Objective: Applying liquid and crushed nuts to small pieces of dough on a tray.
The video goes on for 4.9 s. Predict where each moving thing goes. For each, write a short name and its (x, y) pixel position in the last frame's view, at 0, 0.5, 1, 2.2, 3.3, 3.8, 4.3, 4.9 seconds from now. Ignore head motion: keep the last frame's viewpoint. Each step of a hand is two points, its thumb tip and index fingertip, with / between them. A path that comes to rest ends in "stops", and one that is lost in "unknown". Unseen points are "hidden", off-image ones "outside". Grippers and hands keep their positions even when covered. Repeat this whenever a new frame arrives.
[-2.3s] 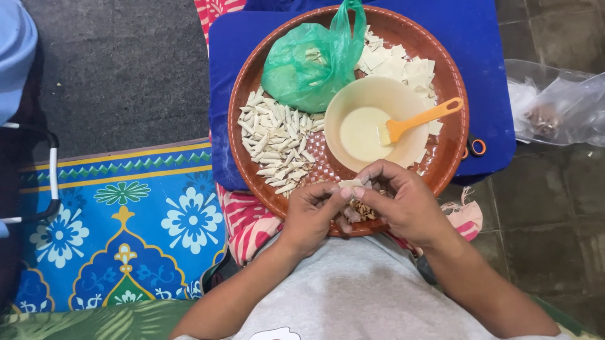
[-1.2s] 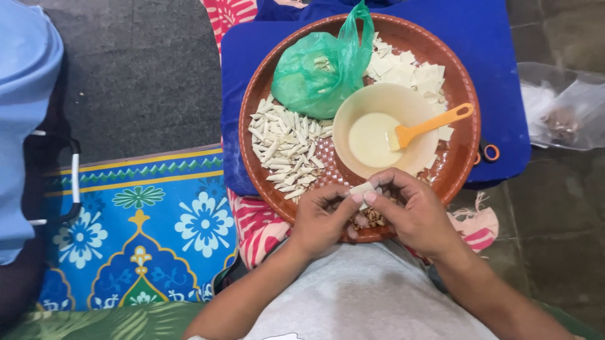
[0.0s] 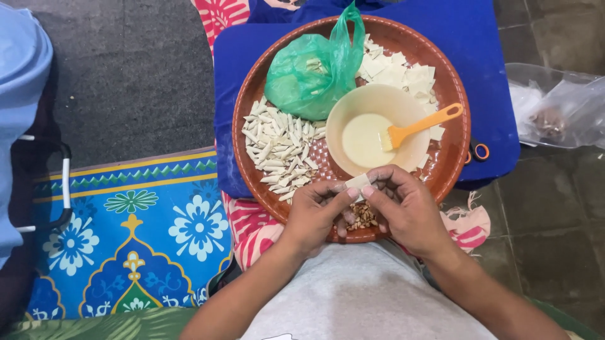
small square of pale dough: (358, 184) (356, 182) (358, 181) (337, 132) (358, 132) (360, 136) (363, 137) (362, 142)
orange pastry brush: (421, 126) (421, 126) (421, 126) (411, 136) (414, 157) (416, 159) (411, 158) (417, 156)
left hand: (355, 191)/(353, 193) (354, 189)/(352, 188) (355, 191)/(353, 188) (335, 139)/(327, 131) (351, 137)/(336, 111) (355, 144)/(349, 120) (353, 144)/(349, 119) (353, 145)/(345, 117)
right hand: (366, 189)/(364, 180) (366, 190)/(365, 182) (366, 192)/(367, 184) (419, 131)/(420, 125) (431, 168)/(427, 159) (431, 171)/(428, 163) (425, 169)/(420, 160) (434, 164)/(427, 155)

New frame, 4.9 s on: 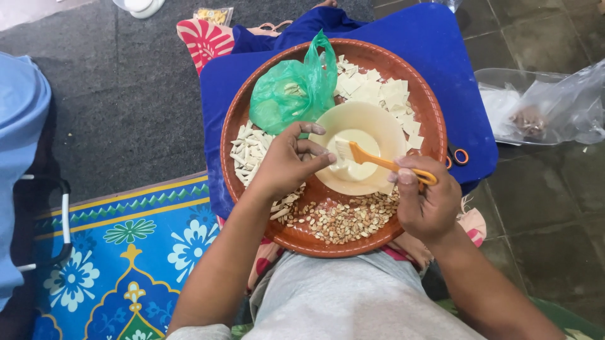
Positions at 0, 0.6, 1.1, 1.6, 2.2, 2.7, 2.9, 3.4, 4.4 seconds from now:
small square of pale dough: (339, 156) (339, 158) (339, 153) (342, 154) (345, 160) (336, 148) (334, 158) (338, 162) (351, 168)
orange pastry brush: (387, 164) (393, 164) (389, 166) (400, 156) (396, 155) (409, 148) (400, 142) (393, 143) (393, 143)
left hand: (331, 159)/(322, 134) (333, 158)/(324, 133) (335, 155)/(330, 144) (338, 159)/(333, 150) (338, 162)/(337, 155) (329, 152)/(328, 149) (324, 160)/(326, 157) (331, 171)/(329, 172) (341, 178)/(344, 170)
right hand: (404, 171)/(398, 163) (413, 169)/(405, 161) (409, 169)/(403, 165) (416, 160)/(408, 154) (419, 161)/(412, 155) (428, 146)/(419, 140) (418, 138)/(420, 127) (356, 187)/(361, 178) (349, 181)/(351, 177)

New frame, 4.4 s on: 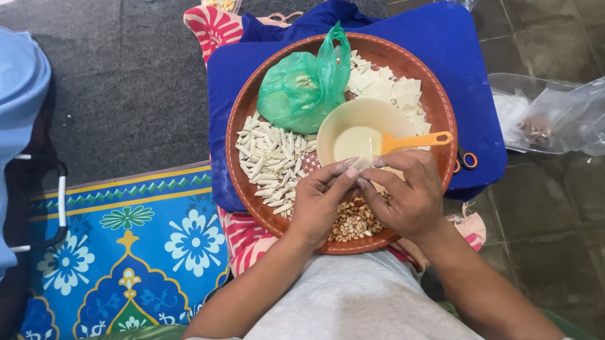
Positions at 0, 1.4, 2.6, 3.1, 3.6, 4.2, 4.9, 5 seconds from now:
left hand: (351, 174)/(354, 165) (349, 178)/(349, 171) (359, 186)/(358, 173) (352, 179)/(351, 175) (351, 177)/(348, 177) (344, 176)/(349, 180) (345, 179)/(357, 178) (345, 176)/(358, 175)
right hand: (361, 177)/(363, 173) (362, 181)/(361, 187) (367, 177)/(369, 174) (364, 176)/(366, 171) (365, 174)/(369, 170) (366, 181)/(366, 178) (367, 182)/(365, 178) (372, 179)/(369, 173)

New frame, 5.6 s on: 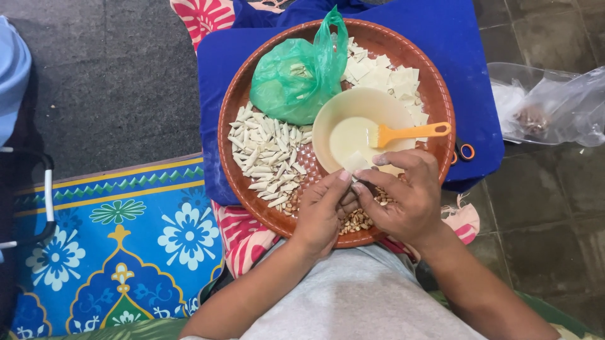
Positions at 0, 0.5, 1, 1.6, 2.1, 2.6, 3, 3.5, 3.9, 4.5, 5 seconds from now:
small square of pale dough: (354, 163) (357, 167) (358, 168) (358, 165) (359, 166) (354, 170) (358, 173) (362, 175) stops
left hand: (344, 176)/(358, 169) (344, 181)/(359, 166) (347, 184)/(360, 168) (348, 185)/(361, 168) (353, 187)/(368, 172) (351, 175)/(361, 178) (355, 178)/(364, 180) (361, 180)/(358, 181) (357, 185)/(359, 182) (352, 182)/(357, 180) (350, 182)/(355, 180)
right hand: (357, 183)/(360, 175) (360, 176)/(365, 173) (362, 172)/(370, 170) (361, 171)/(364, 164) (359, 176)/(364, 165) (360, 181)/(362, 166) (364, 180)/(365, 166) (370, 184)/(371, 177) (372, 180)/(373, 174) (374, 177)/(366, 174) (376, 185)/(368, 185)

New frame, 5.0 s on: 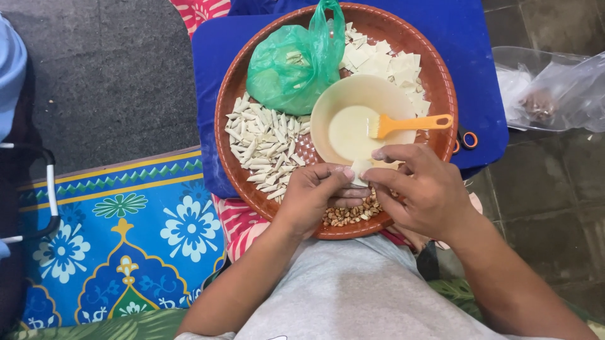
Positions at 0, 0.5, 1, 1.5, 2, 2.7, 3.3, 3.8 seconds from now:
right hand: (376, 178)/(368, 178) (369, 181)/(368, 176) (368, 175)/(368, 171) (366, 177)/(369, 165) (364, 187)/(374, 152) (363, 182)/(366, 179) (366, 176)/(370, 170) (372, 176)/(378, 168)

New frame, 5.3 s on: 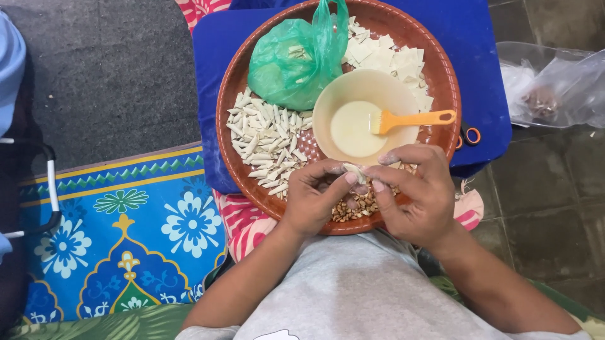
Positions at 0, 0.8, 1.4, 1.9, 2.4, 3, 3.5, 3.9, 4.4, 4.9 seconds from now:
small square of pale dough: (354, 173) (351, 168) (356, 169) (362, 171) (358, 165) (353, 169) (309, 158) (270, 135) hidden hidden
left hand: (354, 177)/(354, 171) (350, 172)/(352, 170) (353, 172)/(354, 176) (360, 177)/(360, 167) (355, 172)/(359, 164) (351, 178)/(346, 170) (301, 163)/(299, 156) (272, 141)/(266, 122) (248, 136)/(246, 117) (274, 161)/(271, 144)
right hand: (377, 178)/(369, 171) (374, 178)/(362, 172) (376, 181)/(369, 177) (377, 178)/(369, 169) (376, 176)/(371, 166) (374, 175)/(372, 163) (379, 175)/(377, 164) (391, 168)/(390, 159) (410, 162)/(412, 150) (463, 126)/(465, 123)

